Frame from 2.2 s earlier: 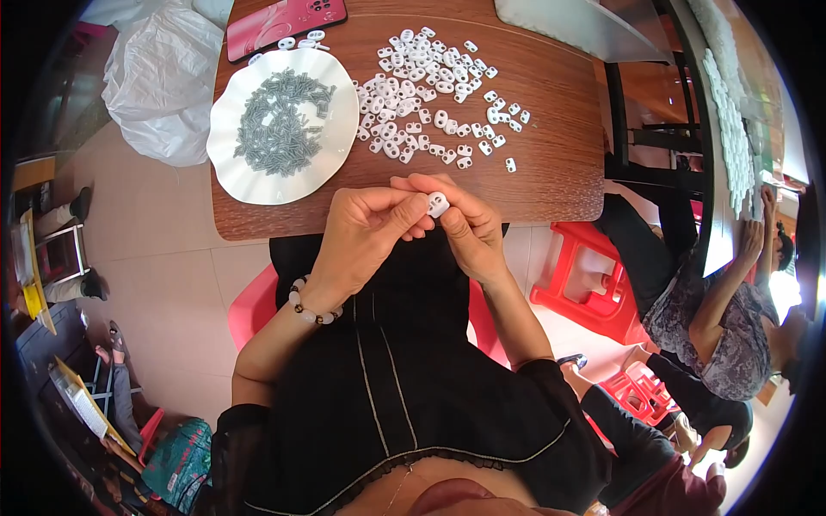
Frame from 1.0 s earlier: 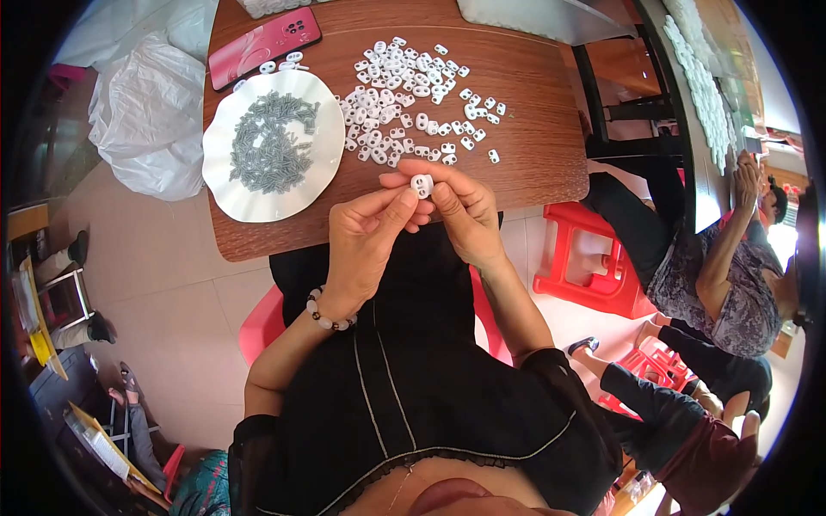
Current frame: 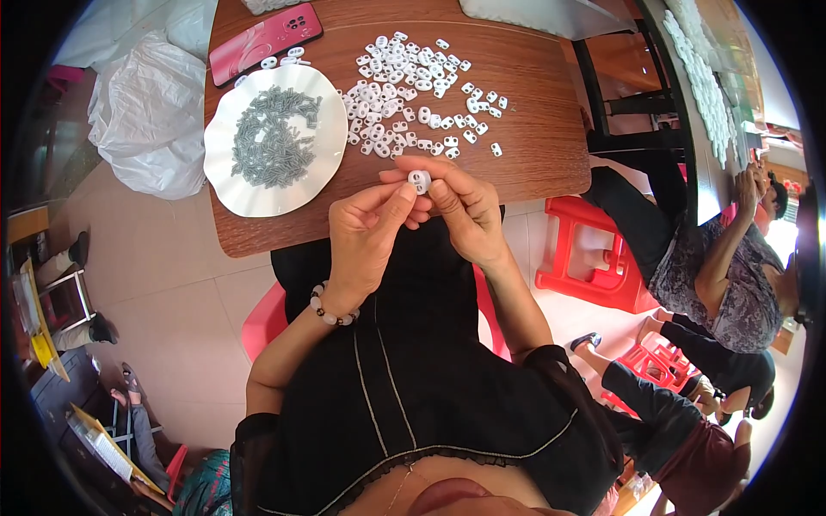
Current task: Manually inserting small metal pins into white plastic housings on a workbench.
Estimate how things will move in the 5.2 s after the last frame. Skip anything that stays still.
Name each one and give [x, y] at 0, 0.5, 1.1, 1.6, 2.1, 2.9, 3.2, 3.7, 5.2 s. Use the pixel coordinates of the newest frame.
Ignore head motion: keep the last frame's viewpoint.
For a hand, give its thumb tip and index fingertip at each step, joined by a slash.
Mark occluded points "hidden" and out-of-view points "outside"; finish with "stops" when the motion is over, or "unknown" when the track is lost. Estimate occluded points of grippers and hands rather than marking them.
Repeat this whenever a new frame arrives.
left hand: [409, 191]/[424, 187] [410, 191]/[424, 187] [414, 195]/[425, 194] [415, 198]/[427, 187] [410, 192]/[425, 187] [404, 191]/[414, 180] [403, 194]/[414, 179] [404, 197]/[417, 184] [385, 198]/[402, 201]
right hand: [430, 182]/[405, 160] [435, 184]/[406, 164] [450, 187]/[415, 167] [444, 179]/[413, 163] [441, 175]/[411, 160] [431, 179]/[407, 158] [428, 171]/[401, 160] [428, 174]/[399, 166] outside

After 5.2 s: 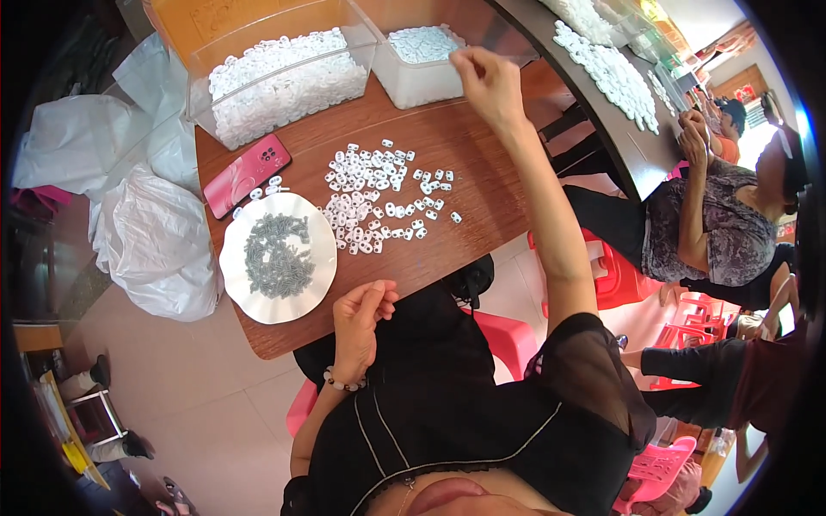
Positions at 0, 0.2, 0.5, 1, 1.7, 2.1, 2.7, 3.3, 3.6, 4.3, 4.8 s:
white two-hole plastic insert: [435, 184] [435, 184] [435, 184] [432, 187] [424, 219] [416, 238] [407, 248] [395, 251] [392, 255] [368, 253] [346, 250]
small metal spring pin: hidden hidden hidden hidden hidden hidden hidden hidden hidden [288, 245] [337, 253]
right hand: [458, 61]/[458, 57] [446, 142]/[446, 138] [447, 187]/[443, 179] [441, 187]/[442, 180] [427, 222]/[428, 221] [421, 241]/[419, 240] [413, 252]/[411, 247] [403, 255]/[401, 249] [400, 258]/[397, 252] [328, 257]/[320, 249] [353, 252]/[345, 244]

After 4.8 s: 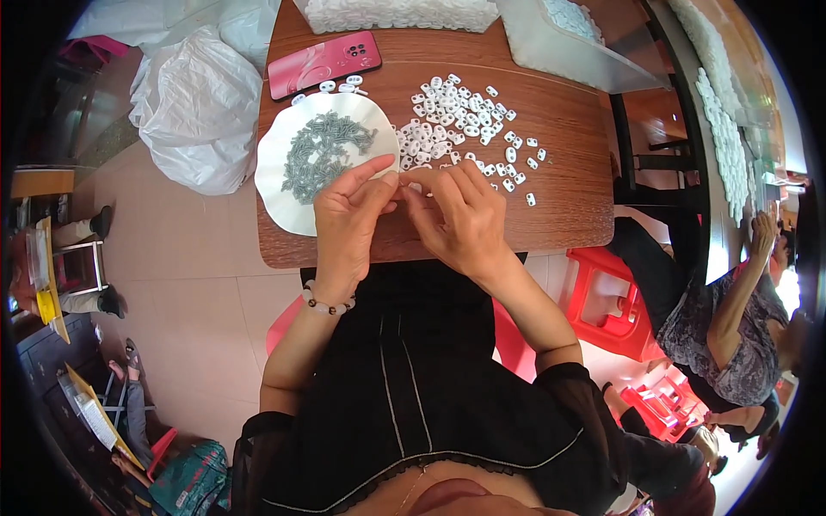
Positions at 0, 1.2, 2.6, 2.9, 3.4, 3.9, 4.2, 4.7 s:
white two-hole plastic insert: [414, 187] [459, 201] [457, 213] [457, 216] [459, 214] [465, 215] [490, 215] [505, 216]
small metal spring pin: [399, 184] hidden [450, 215] [450, 218] [449, 216] [456, 215] [481, 214] [496, 215]
left hand: [390, 177]/[391, 159] [436, 198]/[436, 196] [445, 212]/[446, 210] [446, 213]/[446, 212] [438, 207]/[449, 210] [440, 207]/[451, 210] [451, 193]/[452, 180] [461, 163]/[460, 147]
right hand: [418, 191]/[415, 179] [460, 205]/[456, 189] [462, 215]/[463, 199] [460, 217]/[460, 200] [466, 215]/[466, 200] [473, 218]/[473, 201] [498, 217]/[495, 200] [512, 219]/[509, 205]

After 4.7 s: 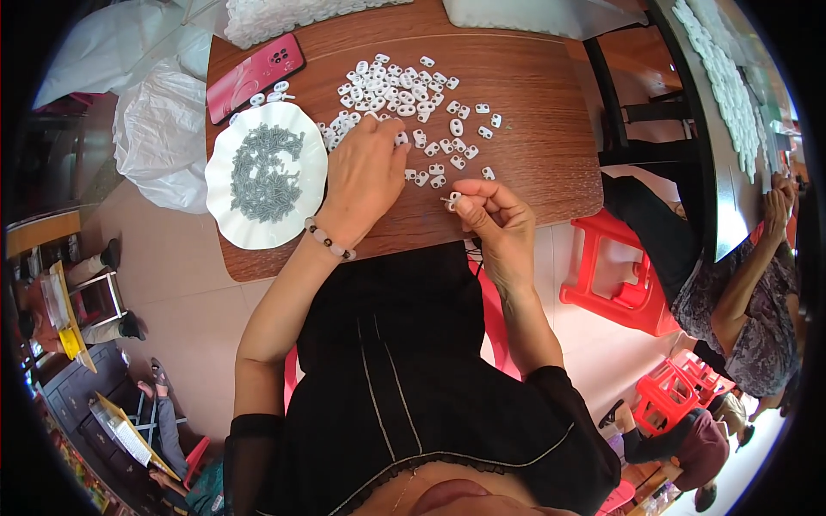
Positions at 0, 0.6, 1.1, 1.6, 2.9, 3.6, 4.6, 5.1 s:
white two-hole plastic insert: [454, 200] [439, 200] [422, 214] [415, 215] [410, 244] [413, 253] stops
small metal spring pin: [444, 200] [431, 195] [413, 208] [407, 209] hidden hidden hidden hidden
white oval plastic housing: [401, 139] [396, 178] [396, 196] [397, 204] [397, 240] [402, 251] [405, 261] [407, 257]
left hand: [404, 147]/[401, 131] [385, 178]/[401, 169] [382, 196]/[398, 185] [386, 204]/[398, 191] [388, 243]/[401, 236] [399, 252]/[410, 247] [403, 267]/[412, 265] [406, 264]/[414, 265]
right hand: [462, 203]/[460, 187] [447, 200]/[442, 199] [429, 208]/[428, 212] [422, 209]/[424, 213] [416, 252]/[390, 222] [417, 269]/[387, 231] [412, 278]/[392, 247] [409, 271]/[394, 249]

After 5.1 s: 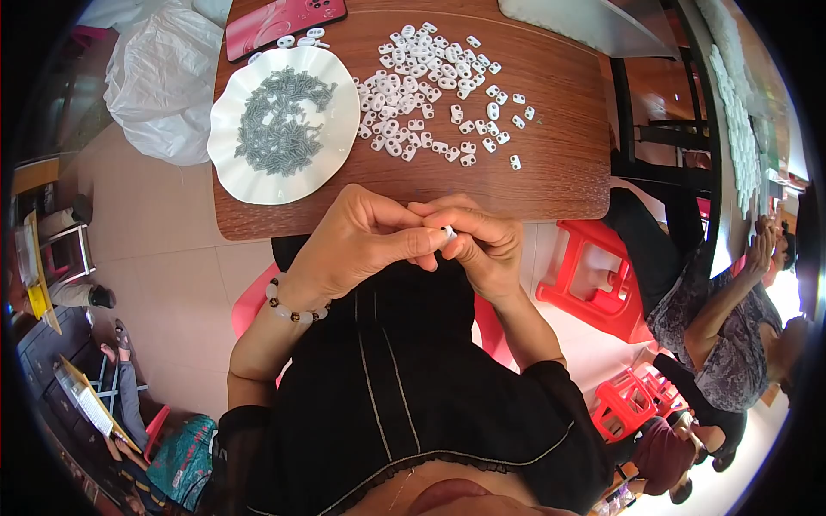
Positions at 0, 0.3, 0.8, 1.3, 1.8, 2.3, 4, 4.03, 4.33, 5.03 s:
white two-hole plastic insert: [449, 233] [456, 217] [455, 197] [451, 199] [448, 194] [444, 188] [430, 179] [429, 176] [420, 174] [414, 173]
white oval plastic housing: [447, 231] [453, 216] [449, 195] [445, 197] [444, 193] [440, 188] [426, 178] [424, 175] [417, 173] [412, 173]
left hand: [441, 238]/[444, 240] [448, 214]/[453, 223] [438, 185]/[448, 201] [434, 188]/[443, 200] [427, 187]/[441, 194] [428, 185]/[442, 187] [412, 177]/[429, 182] [411, 176]/[429, 180] [404, 176]/[422, 171] [398, 177]/[415, 177]
right hand: [443, 246]/[426, 221] [457, 228]/[432, 199] [461, 207]/[432, 171] [456, 208]/[429, 172] [465, 196]/[425, 171] [459, 186]/[420, 167] [456, 177]/[426, 156] [458, 174]/[430, 153] [441, 176]/[429, 172] [429, 170]/[422, 174]

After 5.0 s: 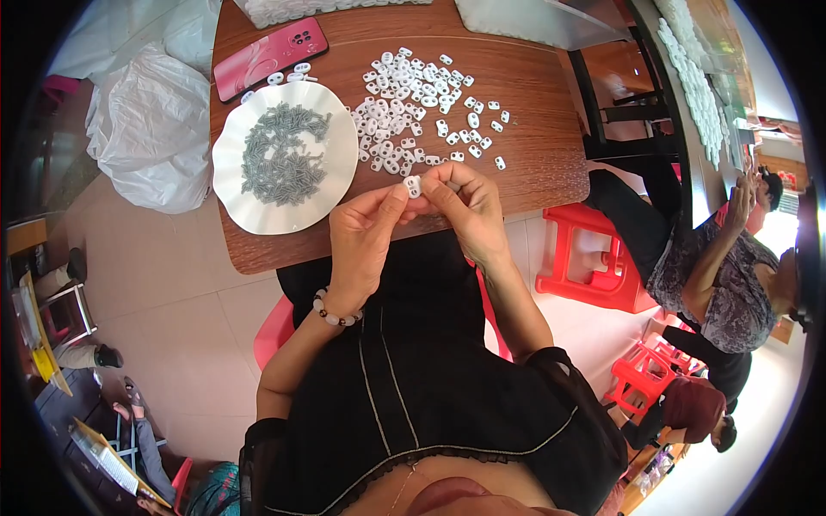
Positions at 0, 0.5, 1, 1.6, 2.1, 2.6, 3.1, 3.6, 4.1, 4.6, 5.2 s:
white two-hole plastic insert: hidden hidden [487, 144] [487, 144] [476, 151] [474, 144] [455, 181] [459, 177] [458, 178] [439, 187] [405, 180]
left hand: [402, 192]/[415, 190] [408, 190]/[421, 195] [407, 199]/[409, 217] [405, 201]/[408, 219] [404, 201]/[407, 219] [404, 200]/[408, 217] [423, 211]/[427, 204] [362, 202]/[366, 192] [300, 168]/[293, 156] [298, 157]/[291, 157] [287, 141]/[300, 140]
right hand: [428, 182]/[421, 187] [435, 176]/[433, 178] outside [493, 124]/[493, 120] [486, 151]/[488, 138] [480, 155]/[487, 146] [457, 184]/[454, 170] [462, 180]/[458, 180] [464, 179]/[457, 180] [443, 188]/[436, 189] [410, 185]/[406, 182]

